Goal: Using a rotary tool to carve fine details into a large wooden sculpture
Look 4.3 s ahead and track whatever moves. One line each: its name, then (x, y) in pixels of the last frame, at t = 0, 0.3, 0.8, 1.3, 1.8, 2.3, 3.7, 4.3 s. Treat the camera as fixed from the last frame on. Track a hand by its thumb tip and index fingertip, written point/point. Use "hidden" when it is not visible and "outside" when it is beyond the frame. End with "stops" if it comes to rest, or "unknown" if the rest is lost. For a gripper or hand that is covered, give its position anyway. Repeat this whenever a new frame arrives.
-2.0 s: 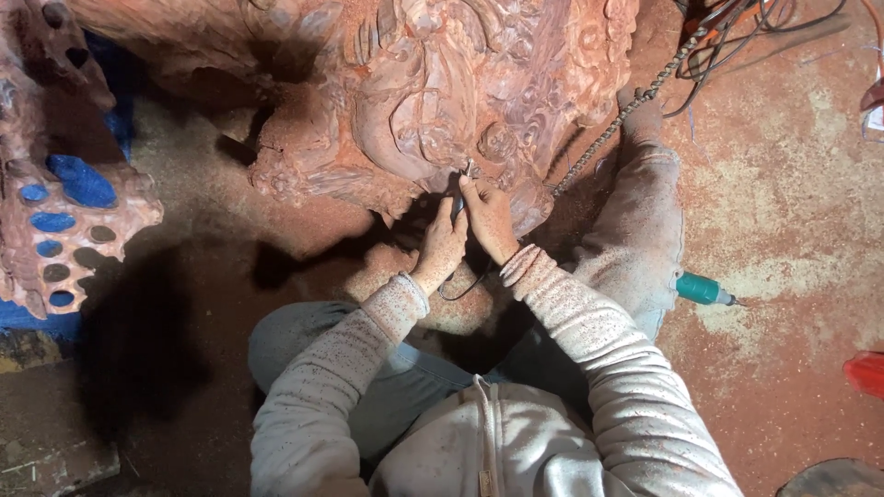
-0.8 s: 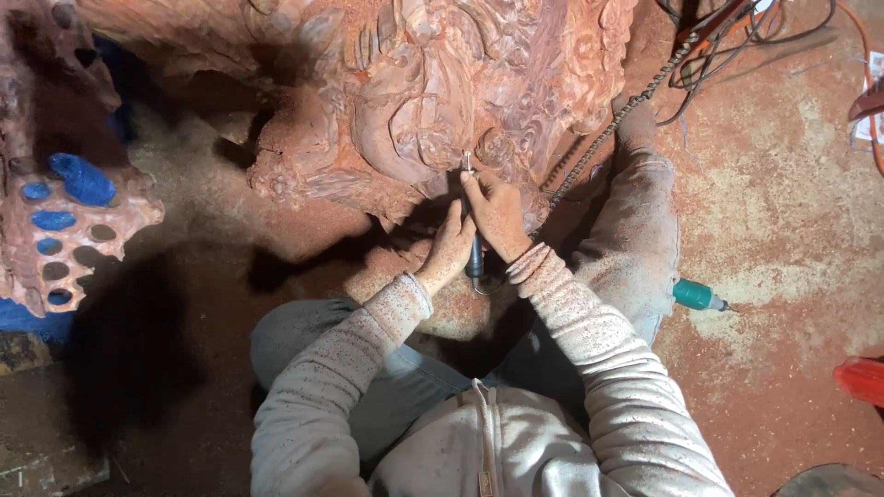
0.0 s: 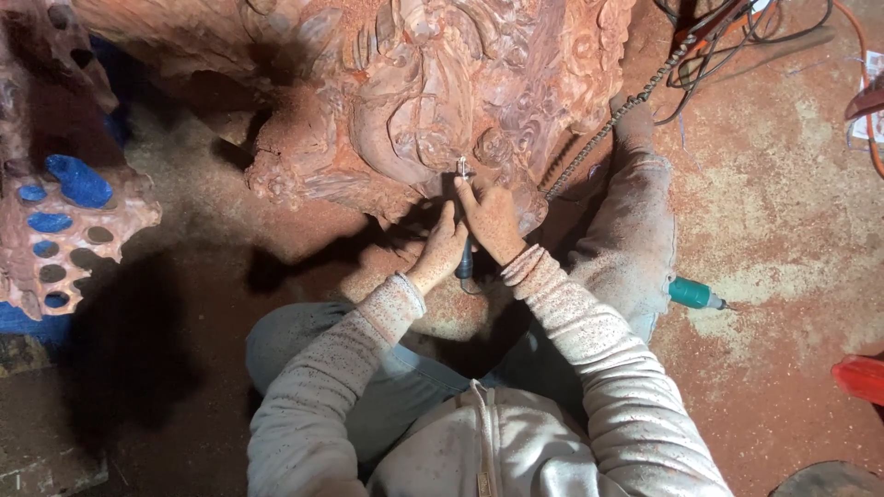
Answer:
dark pen-style rotary carving tool: (464, 225) (454, 219) (453, 219) (452, 217) (455, 216) (454, 217) (481, 213) (455, 230)
left hand: (464, 216)/(466, 208) (451, 213)/(450, 201) (449, 218)/(446, 199) (448, 216)/(446, 204) (450, 217)/(451, 205) (452, 218)/(444, 193) (491, 200)/(481, 188) (451, 218)/(454, 206)
right hand: (457, 179)/(467, 202) (449, 178)/(455, 198) (449, 179)/(453, 198) (449, 179)/(453, 198) (453, 178)/(457, 198) (448, 180)/(449, 197) (457, 185)/(473, 188) (435, 190)/(452, 197)

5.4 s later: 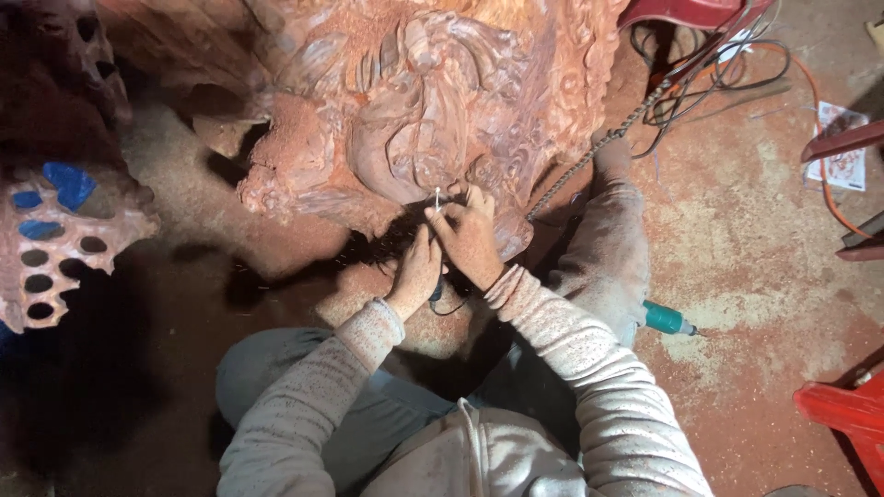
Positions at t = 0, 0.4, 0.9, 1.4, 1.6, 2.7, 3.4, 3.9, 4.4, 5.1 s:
dark pen-style rotary carving tool: (437, 248) (440, 249) (456, 248) (457, 245) (460, 246) (471, 248) (440, 253) (419, 241) stops
left hand: (436, 239)/(438, 232) (439, 238)/(441, 232) (461, 240)/(462, 235) (455, 234)/(453, 229) (455, 237)/(453, 228) (467, 229)/(463, 216) (443, 232)/(452, 236) (392, 241)/(419, 235) (392, 240)/(421, 235) (428, 223)/(441, 222)
right hand: (426, 212)/(439, 219) (429, 212)/(443, 220) (443, 207)/(458, 217) (441, 206)/(455, 215) (443, 206)/(457, 214) (449, 211)/(462, 216) (422, 208)/(433, 228) (400, 192)/(411, 215) (403, 194)/(413, 215) (407, 195)/(417, 215)

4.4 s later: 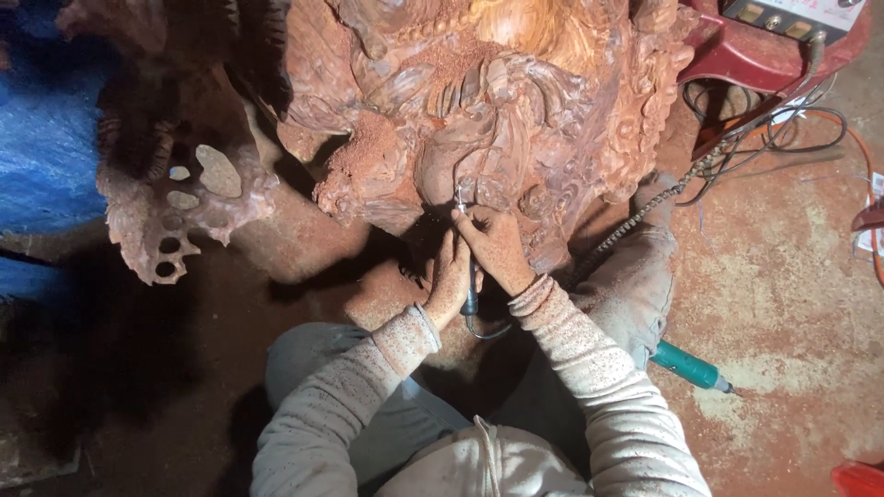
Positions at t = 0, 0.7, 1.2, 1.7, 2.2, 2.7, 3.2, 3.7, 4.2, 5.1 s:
dark pen-style rotary carving tool: (466, 257) (467, 256) (466, 257) (467, 256) (466, 254) (469, 246) (474, 249) (464, 243) (469, 229) (465, 241)
left hand: (436, 253)/(465, 252) (472, 241)/(483, 241) (461, 238)/(471, 243) (448, 244)/(467, 247) (459, 234)/(468, 232) (464, 225)/(468, 217) (477, 226)/(480, 226) (471, 217)/(468, 211) (477, 213)/(476, 204) (474, 227)/(470, 214)
right hand: (456, 210)/(462, 231) (460, 211)/(465, 232) (460, 211)/(463, 231) (459, 211)/(463, 231) (455, 210)/(460, 230) (463, 198)/(468, 225) (477, 197)/(477, 220) (471, 190)/(467, 212) (476, 171)/(475, 202) (470, 187)/(470, 215)

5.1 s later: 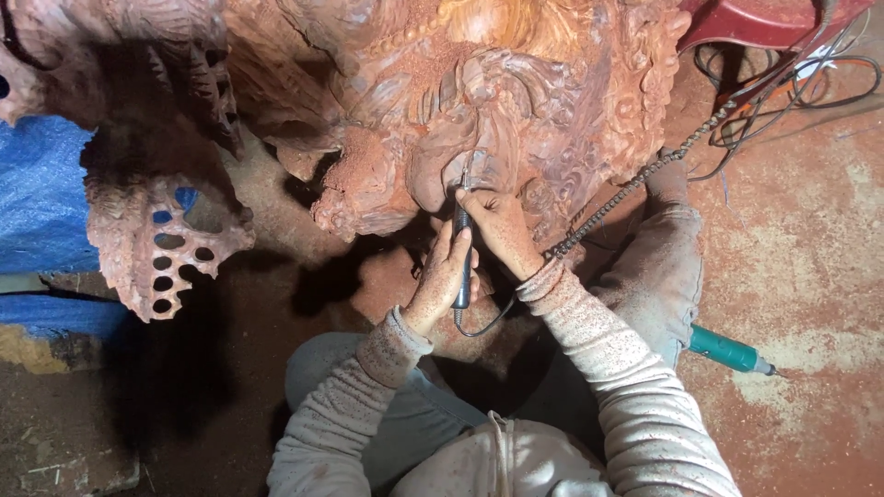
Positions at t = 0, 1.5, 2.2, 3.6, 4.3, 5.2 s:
dark pen-style rotary carving tool: (461, 244) (461, 251) (459, 249) (494, 228) (497, 243) (494, 238)
left hand: (468, 230)/(466, 216) (460, 239)/(470, 246) (456, 243)/(467, 244) (496, 215)/(497, 208) (494, 231)/(492, 222) (493, 225)/(495, 218)
right hand: (460, 190)/(463, 219) (447, 204)/(456, 228) (441, 210)/(450, 231) (489, 176)/(493, 201) (479, 195)/(493, 213) (481, 189)/(490, 209)

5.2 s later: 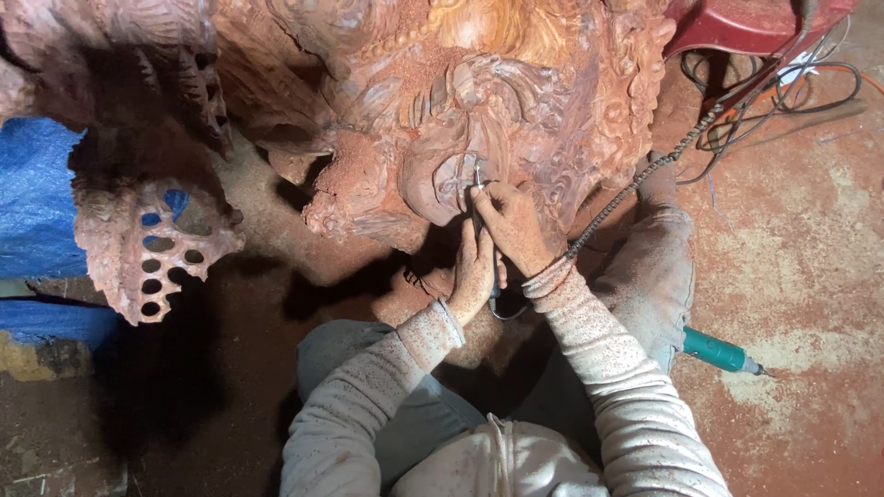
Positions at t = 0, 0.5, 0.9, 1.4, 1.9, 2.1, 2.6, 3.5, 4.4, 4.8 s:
left hand: (485, 226)/(487, 220) (484, 232)/(487, 229) (487, 223)/(501, 250) (485, 231)/(492, 238) (485, 231)/(498, 252) (485, 235)/(492, 235) (477, 229)/(496, 246) (484, 219)/(502, 249) (493, 220)/(517, 240) (492, 210)/(517, 235)

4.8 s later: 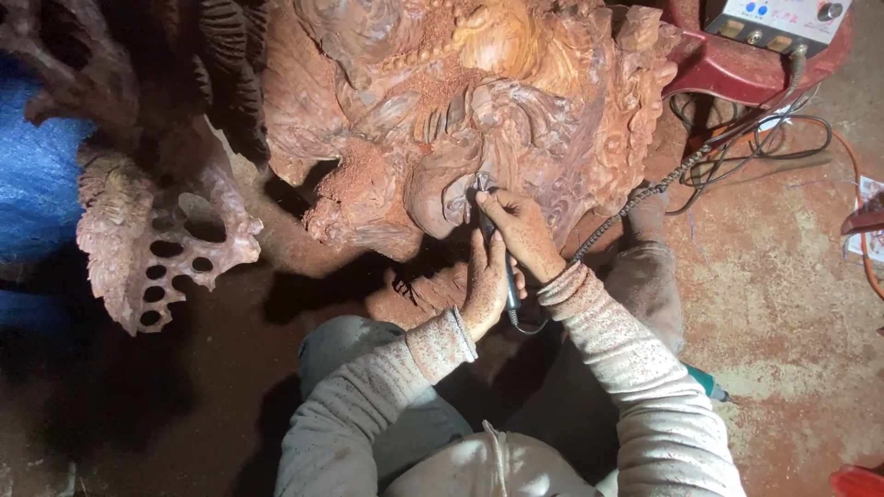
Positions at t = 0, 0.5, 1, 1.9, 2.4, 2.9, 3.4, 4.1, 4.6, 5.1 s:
dark pen-style rotary carving tool: (497, 250) (497, 252) (497, 259) (407, 203) (411, 193) (410, 198) (397, 216) (401, 230) stops
left hand: (494, 228)/(517, 255) (494, 220)/(516, 254) (495, 234)/(513, 263) (419, 220)/(433, 180) (420, 202)/(436, 175) (413, 213)/(427, 179) (407, 227)/(409, 205) (412, 238)/(416, 208) stops
right hand: (478, 195)/(484, 220) (476, 196)/(483, 221) (472, 204)/(482, 229) (436, 179)/(414, 183) (447, 171)/(424, 181) (442, 176)/(419, 187) (422, 190)/(403, 199) (426, 189)/(413, 207) stops

